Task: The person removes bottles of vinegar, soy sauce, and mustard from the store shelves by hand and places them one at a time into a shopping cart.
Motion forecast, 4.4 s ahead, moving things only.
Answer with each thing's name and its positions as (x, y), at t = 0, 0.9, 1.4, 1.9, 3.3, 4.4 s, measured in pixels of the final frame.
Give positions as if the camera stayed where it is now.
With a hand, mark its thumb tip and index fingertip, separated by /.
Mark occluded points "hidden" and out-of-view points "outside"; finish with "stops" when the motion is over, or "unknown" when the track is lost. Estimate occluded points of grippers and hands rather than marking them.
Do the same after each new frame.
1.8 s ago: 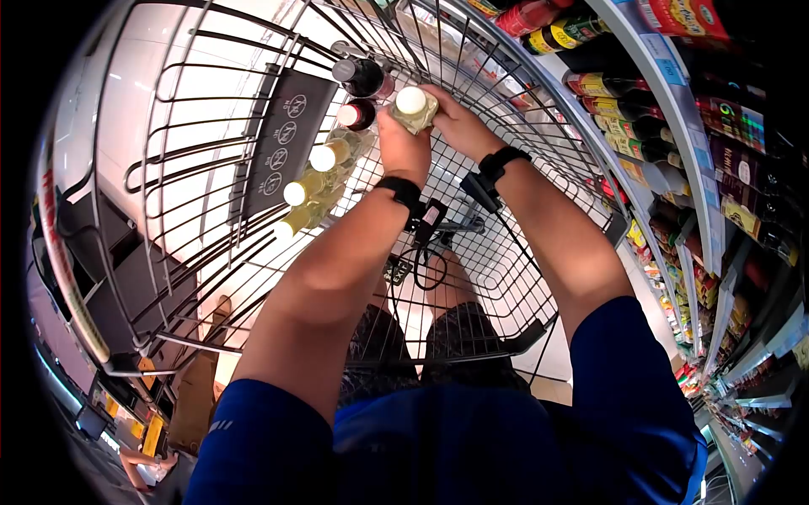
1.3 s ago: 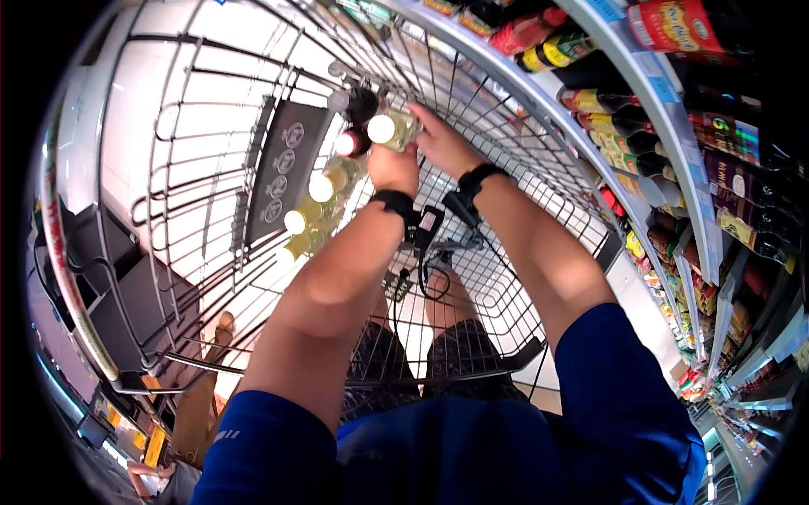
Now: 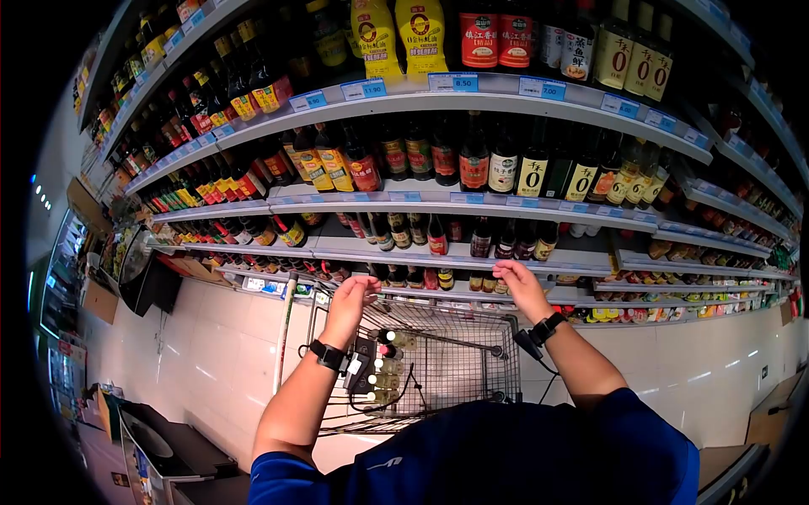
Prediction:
wire shopping cart: (411, 360) (405, 368) (378, 369) (341, 363) (326, 352) (326, 352)
left hand: (362, 279)/(374, 279) (288, 350)/(283, 358) (263, 345)/(257, 352) (234, 334)/(229, 341) (218, 272)/(228, 267) (375, 41)/(372, 46)
right hand: (502, 267)/(495, 262) (511, 354)/(503, 351) (497, 375)/(490, 374) (421, 380)/(418, 377) (399, 292)/(396, 283) (383, 46)/(401, 44)

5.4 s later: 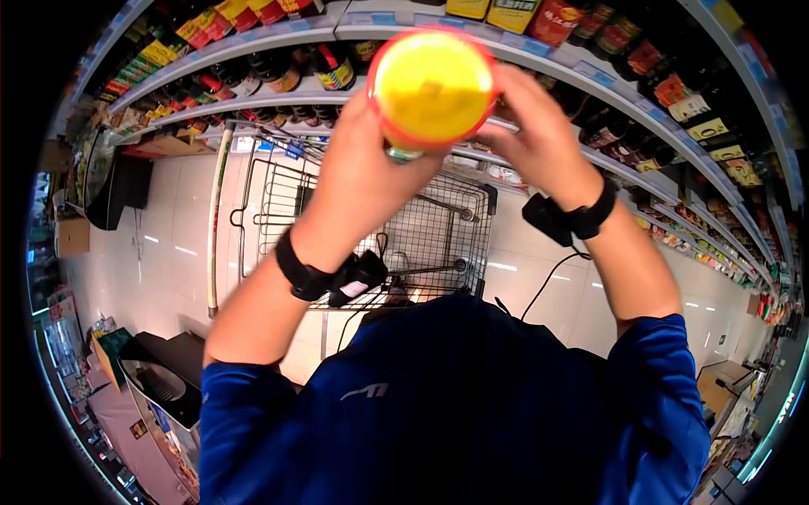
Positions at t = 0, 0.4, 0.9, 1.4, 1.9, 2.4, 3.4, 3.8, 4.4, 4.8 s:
yellow squeeze bottle with red-rimmed cap: (431, 91) (371, 218) (357, 222) (352, 216) stops
left hand: (444, 142)/(430, 98) (385, 229)/(377, 216) (367, 225)/(362, 224) (365, 221)/(364, 221) (388, 224)/(392, 223) unknown
right hand: (469, 125)/(470, 70) (388, 222)/(382, 204) (367, 218)/(361, 207) (367, 213)/(363, 202) (407, 210)/(408, 204) unknown

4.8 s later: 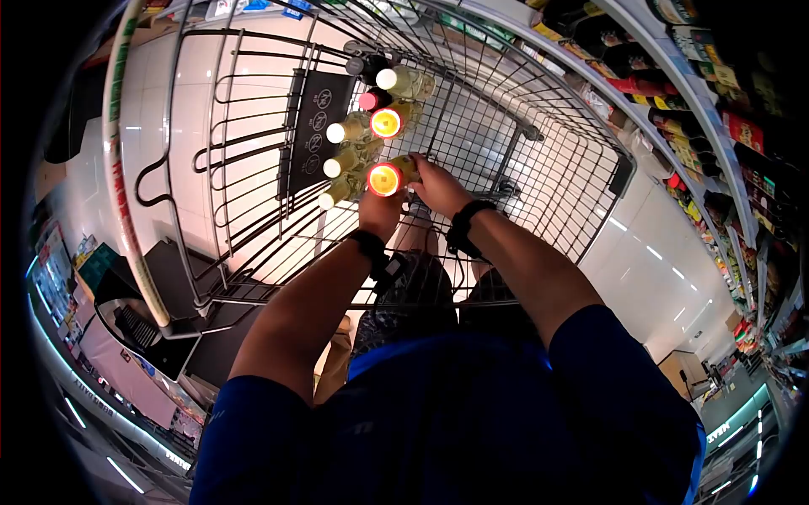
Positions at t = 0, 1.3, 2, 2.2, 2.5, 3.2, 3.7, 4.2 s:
yellow squeeze bottle with red-rimmed cap: (391, 175) (381, 162) stops
soy sauce bottle with yellow label and gold cap: hidden hidden hidden hidden hidden hidden (430, 353) (392, 225)
left hand: (404, 186)/(398, 179) (480, 192)/(490, 189) unknown
right hand: (411, 181)/(411, 151) (585, 170)/(587, 143) unknown

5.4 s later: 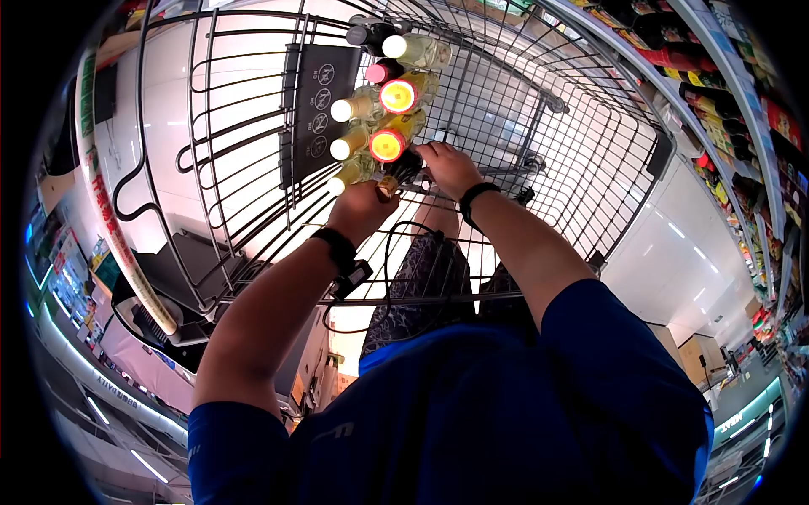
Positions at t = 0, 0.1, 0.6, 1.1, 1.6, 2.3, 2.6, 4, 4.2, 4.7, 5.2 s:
left hand: (398, 195)/(381, 194) (394, 200)/(376, 200) (378, 250)/(374, 209) unknown
right hand: (429, 159)/(418, 145) (432, 163)/(423, 151) (615, 162)/(617, 135) unknown

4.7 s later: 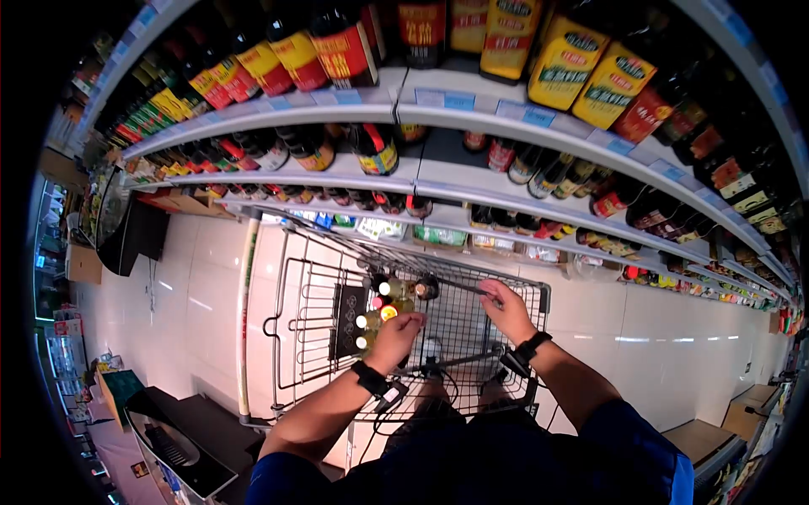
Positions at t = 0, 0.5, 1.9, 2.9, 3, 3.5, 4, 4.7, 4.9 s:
left hand: (417, 318)/(424, 319) (319, 37)/(367, 11) unknown
right hand: (480, 297)/(483, 280) (643, 39)/outside unknown

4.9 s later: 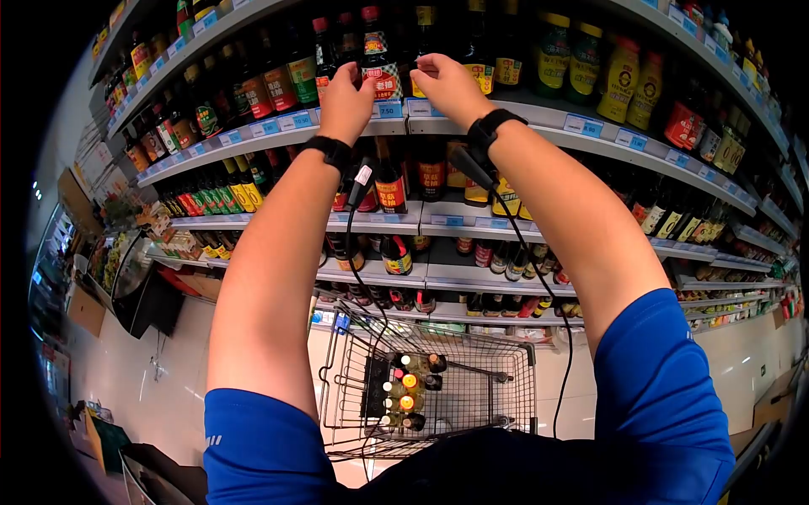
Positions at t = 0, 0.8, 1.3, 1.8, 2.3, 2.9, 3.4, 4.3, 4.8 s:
dark soy sauce bottle with red cap and checkered label: (379, 67) (374, 62) (391, 165) (439, 354) (438, 398) (430, 400) stops
left hand: (373, 73)/(353, 58) (380, 86)/(356, 63) (402, 186)/(384, 145) (445, 375)/(432, 351) (448, 407)/(437, 398) (439, 406)/(425, 396) (441, 410)/(438, 413) (324, 135)/(323, 128) (337, 74)/(307, 67)
right hand: (410, 70)/(419, 58) (379, 81)/(394, 57) (415, 183)/(407, 136) (451, 370)/(448, 342) (447, 403)/(444, 388) (440, 402)/(435, 389) (444, 399)/(444, 389) (381, 104)/(376, 109) (339, 72)/(348, 70)

